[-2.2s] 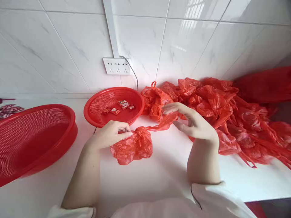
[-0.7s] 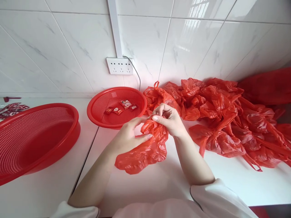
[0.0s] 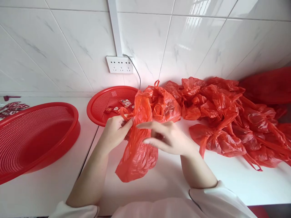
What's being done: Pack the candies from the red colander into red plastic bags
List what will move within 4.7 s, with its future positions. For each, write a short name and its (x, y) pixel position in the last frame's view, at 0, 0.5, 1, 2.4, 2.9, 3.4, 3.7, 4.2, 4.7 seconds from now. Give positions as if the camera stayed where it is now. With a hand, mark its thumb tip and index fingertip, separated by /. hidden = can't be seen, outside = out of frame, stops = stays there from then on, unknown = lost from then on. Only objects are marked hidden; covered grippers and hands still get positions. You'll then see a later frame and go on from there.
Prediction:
red plastic bag: (138, 142) (141, 145) (147, 143) (143, 152) (147, 162) (143, 150) (139, 144) (131, 147) (142, 138)
left hand: (136, 120)/(133, 128) (113, 122)/(120, 117) (144, 132)/(142, 124) (132, 136)/(127, 135) (141, 126)/(139, 118) (122, 115)/(123, 117) (109, 112)/(121, 113) (94, 120)/(99, 112) (129, 149)/(122, 156)
right hand: (146, 139)/(141, 130) (158, 125)/(170, 134) (146, 135)/(145, 133) (151, 125)/(149, 126) (146, 139)/(141, 138) (154, 145)/(147, 137) (162, 124)/(156, 123) (148, 148)/(148, 143) (156, 145)/(160, 147)

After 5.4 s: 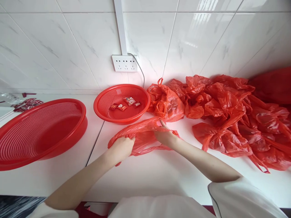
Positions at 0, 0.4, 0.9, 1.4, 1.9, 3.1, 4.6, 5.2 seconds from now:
red plastic bag: (142, 137) (143, 147) (137, 143) (135, 143) (136, 139) stops
red plastic colander: (122, 104) (122, 104) (122, 104) (122, 104) (122, 104) (118, 89) (125, 86) (120, 85)
red candy with gold lettering: (137, 104) (137, 104) (137, 104) (137, 104) (137, 104) (139, 110) (137, 140) (137, 140)
red and white wrapped candy: (123, 108) (123, 108) (123, 108) (123, 108) (123, 108) hidden (134, 114) (132, 110)
left hand: (127, 145)/(132, 146) (130, 152)/(129, 151) (131, 144)/(134, 141) (128, 150)/(131, 132) (138, 142)/(139, 133) (123, 126)/(123, 122) stops
right hand: (155, 137)/(148, 137) (150, 145)/(147, 149) (151, 137)/(151, 139) (151, 147)/(149, 150) (148, 142)/(146, 142) (139, 120)/(138, 119) (140, 120)/(137, 115) (138, 114)/(136, 113)

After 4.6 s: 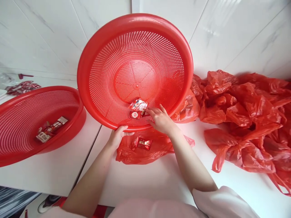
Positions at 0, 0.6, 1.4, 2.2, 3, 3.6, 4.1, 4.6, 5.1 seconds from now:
red plastic colander: (135, 76) (128, 73) (136, 79) (144, 82) (142, 86) (136, 86) (135, 86) (137, 85) (138, 86)
large red and gold snack packet: (139, 106) (139, 106) (139, 106) (139, 106) (147, 119) (148, 113) (159, 98) (163, 97) (164, 108)
red and white wrapped candy: (144, 113) (146, 112) (153, 153) stops
red candy with round white label: (135, 114) (135, 114) (135, 114) (146, 117) (143, 150) stops
right hand: (149, 119)/(145, 112) (150, 115)/(146, 111) (149, 133)/(147, 132) (145, 117)/(144, 116) (142, 131)/(142, 115) (149, 116)/(147, 116) (160, 102)/(158, 100) (159, 105)/(160, 99) (163, 102)/(160, 99)

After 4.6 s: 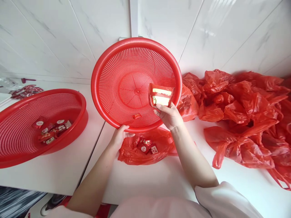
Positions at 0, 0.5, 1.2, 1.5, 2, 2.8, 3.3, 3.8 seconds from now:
red plastic colander: (136, 86) (137, 87) (138, 87) (142, 87) (134, 84) (125, 96) (109, 68) (177, 18)
red plastic colander: (42, 126) (42, 126) (42, 126) (42, 126) (42, 126) (42, 126) (42, 126) (28, 130)
large red and gold snack packet: (161, 96) (162, 107) (150, 138) (150, 148) stops
small red wrapped candy: (137, 116) (137, 116) (137, 116) (140, 118) (147, 113) (138, 141) (138, 146) (138, 146)
left hand: (130, 125)/(131, 125) (130, 126)/(131, 126) (130, 126)/(133, 124) (133, 127)/(135, 124) (129, 125)/(131, 124) (124, 122)/(131, 124) (117, 124)/(122, 122) (85, 125)/(76, 117)
right hand: (158, 104)/(159, 98) (161, 101)/(159, 99) (143, 136)/(142, 134) (141, 121)/(137, 115) (147, 116)/(141, 107) (137, 143)/(135, 143) (145, 117)/(146, 110) (190, 99)/(198, 92)

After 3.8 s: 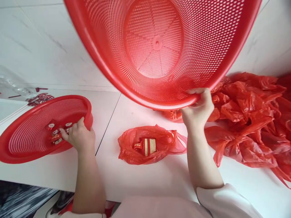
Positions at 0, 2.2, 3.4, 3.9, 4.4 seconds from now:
red plastic bag: (147, 145) (147, 145) (146, 144) (146, 144) (148, 138)
red plastic colander: (159, 39) (55, 125) stops
red plastic colander: (47, 128) (128, 102) stops
left hand: (90, 127)/(83, 119) (122, 122)/(119, 121) (123, 142)/(122, 144) (122, 142)/(123, 141) (118, 142)/(119, 136)
right hand: (181, 99)/(188, 93) (90, 143)/(89, 120) (171, 132)/(180, 137) (182, 135)/(176, 130) (180, 128)/(177, 122)

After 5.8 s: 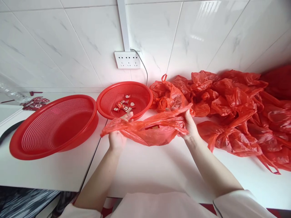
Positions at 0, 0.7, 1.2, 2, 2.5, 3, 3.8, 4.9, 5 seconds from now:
red plastic bag: (150, 130) (145, 127) (147, 122) (153, 137) (146, 130) (147, 136) (143, 125) (142, 131) (142, 131)
left hand: (119, 120)/(124, 126) (133, 105)/(141, 102) (150, 115)/(153, 119) (163, 132)/(164, 126) (150, 114)/(157, 118) (147, 116)/(162, 124) (146, 114)/(152, 118) (144, 117)/(146, 118) (143, 116)/(145, 117)
right hand: (186, 108)/(174, 113) (148, 136)/(149, 125) (151, 132)/(150, 126) (142, 142)/(138, 130) (159, 124)/(153, 122) unknown

